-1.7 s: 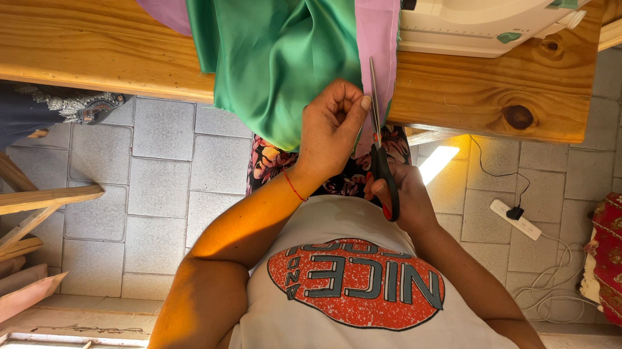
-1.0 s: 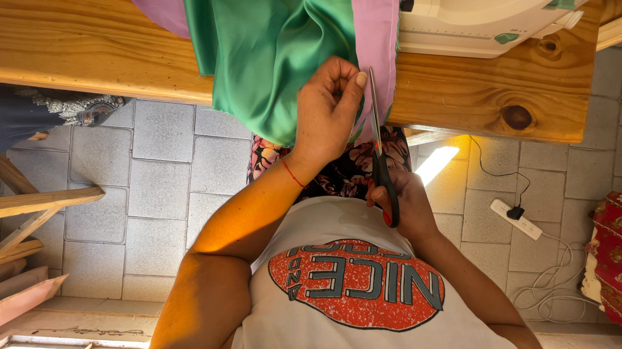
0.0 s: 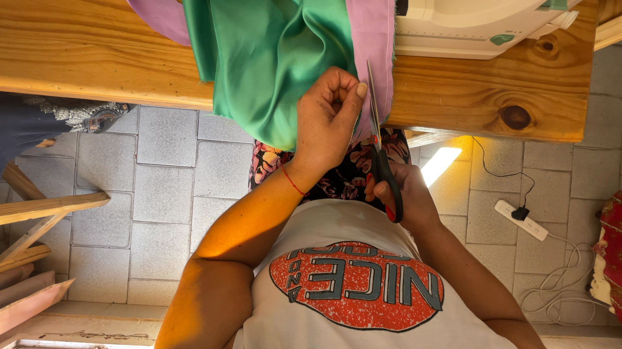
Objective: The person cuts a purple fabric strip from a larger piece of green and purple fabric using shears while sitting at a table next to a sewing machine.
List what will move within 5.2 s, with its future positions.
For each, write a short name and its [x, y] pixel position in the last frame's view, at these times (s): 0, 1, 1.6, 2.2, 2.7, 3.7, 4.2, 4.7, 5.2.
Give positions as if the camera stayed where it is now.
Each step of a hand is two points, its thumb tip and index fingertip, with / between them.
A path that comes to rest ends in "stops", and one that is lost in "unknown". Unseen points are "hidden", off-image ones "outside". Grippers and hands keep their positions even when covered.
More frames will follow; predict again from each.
left hand: [359, 85]/[359, 97] [361, 86]/[362, 99] [359, 71]/[354, 88] [361, 80]/[356, 96] [361, 81]/[356, 98] [361, 82]/[357, 98] [361, 87]/[362, 98] [363, 92]/[365, 103] [359, 81]/[362, 94]
right hand: [365, 180]/[373, 194] [366, 176]/[372, 191] [370, 188]/[372, 200] [378, 192]/[369, 197] [380, 186]/[367, 191] [371, 184]/[370, 193] [365, 175]/[374, 190] [363, 167]/[375, 184] [365, 169]/[376, 188]

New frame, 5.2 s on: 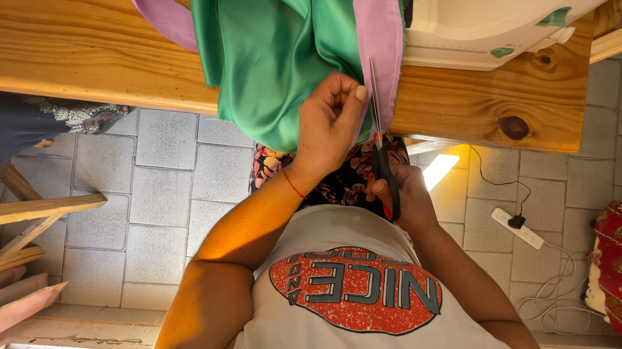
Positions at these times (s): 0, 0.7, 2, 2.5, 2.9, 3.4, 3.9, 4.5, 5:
left hand: [360, 89]/[364, 102] [363, 77]/[357, 92] [360, 87]/[360, 97] [363, 92]/[362, 102] [365, 96]/[364, 106] [359, 76]/[356, 94] [363, 81]/[357, 98] [361, 88]/[362, 98] [363, 90]/[363, 101]
right hand: [366, 174]/[376, 194] [366, 192]/[370, 204] [366, 185]/[370, 196] [365, 180]/[372, 193] [366, 176]/[374, 192] [370, 186]/[369, 195] [374, 191]/[370, 199] [365, 179]/[370, 192] [364, 180]/[369, 193]

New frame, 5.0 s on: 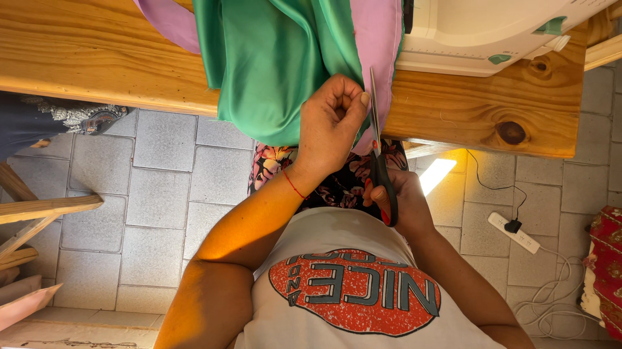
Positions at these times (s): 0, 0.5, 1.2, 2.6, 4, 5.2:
left hand: [363, 95]/[363, 106] [363, 100]/[362, 111] [360, 75]/[354, 92] [361, 93]/[360, 102] [360, 79]/[357, 96] [360, 86]/[360, 97]

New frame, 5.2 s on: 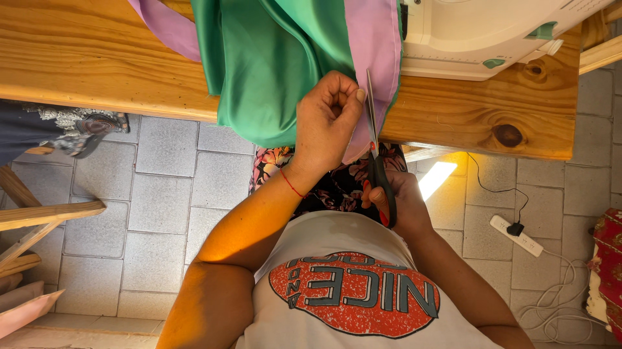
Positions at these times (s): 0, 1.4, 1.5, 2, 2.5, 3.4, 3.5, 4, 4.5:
black and red shears: [374, 149] [374, 152] [374, 152] [375, 149] [373, 149] [585, 144] [567, 112] [567, 78] [553, 55]
green satin fabric with purple trim: [288, 64] [285, 64] [285, 64] [285, 63] [284, 64] [281, 53] [280, 50] [286, 39] [280, 34]
left hand: [357, 92]/[357, 102] [356, 75]/[353, 91] [357, 77]/[353, 93] [357, 85]/[358, 96] [353, 83]/[354, 95] [350, 79]/[352, 84] [347, 75]/[349, 75] [366, 56]/[364, 73] [367, 34]/[364, 44]
right hand: [363, 185]/[367, 199] [363, 191]/[367, 201] [363, 192]/[367, 202] [365, 187]/[368, 197] [364, 186]/[373, 200] [472, 158]/[514, 114] [468, 118]/[526, 93] [500, 79]/[516, 77] [490, 51]/[510, 55]

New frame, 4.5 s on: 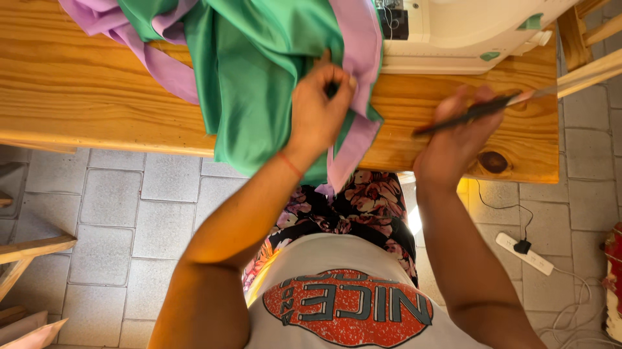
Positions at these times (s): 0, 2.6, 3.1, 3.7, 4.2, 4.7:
black and red shears: [517, 98] [412, 167] [428, 214] [400, 204] [381, 181] [374, 183]
green satin fabric with purple trim: [272, 82] [275, 71] [272, 83] [259, 98] [262, 99] [268, 102]
right hand: [462, 94]/[480, 97] [351, 165]/[378, 148] [373, 211]/[395, 197] [357, 223]/[381, 201] [401, 224]/[360, 226] [395, 209]/[372, 233]

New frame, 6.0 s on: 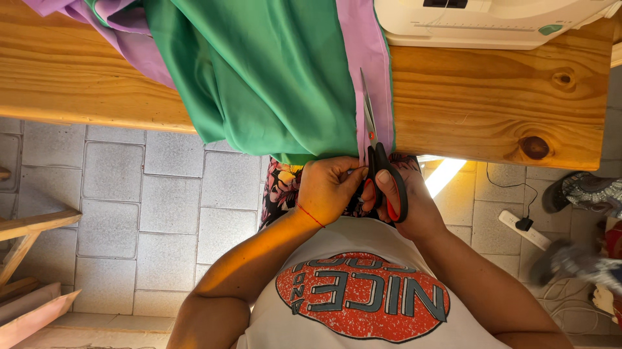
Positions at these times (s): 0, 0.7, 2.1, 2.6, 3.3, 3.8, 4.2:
black and red shears: [373, 139] [368, 137] [372, 115] [371, 103] [370, 90] [368, 87] [368, 77]
right hand: [376, 170]/[365, 195] [372, 168]/[368, 195] [377, 142]/[368, 173] [382, 128]/[371, 162] [379, 118]/[371, 155] [379, 111]/[371, 151] [378, 102]/[369, 142]

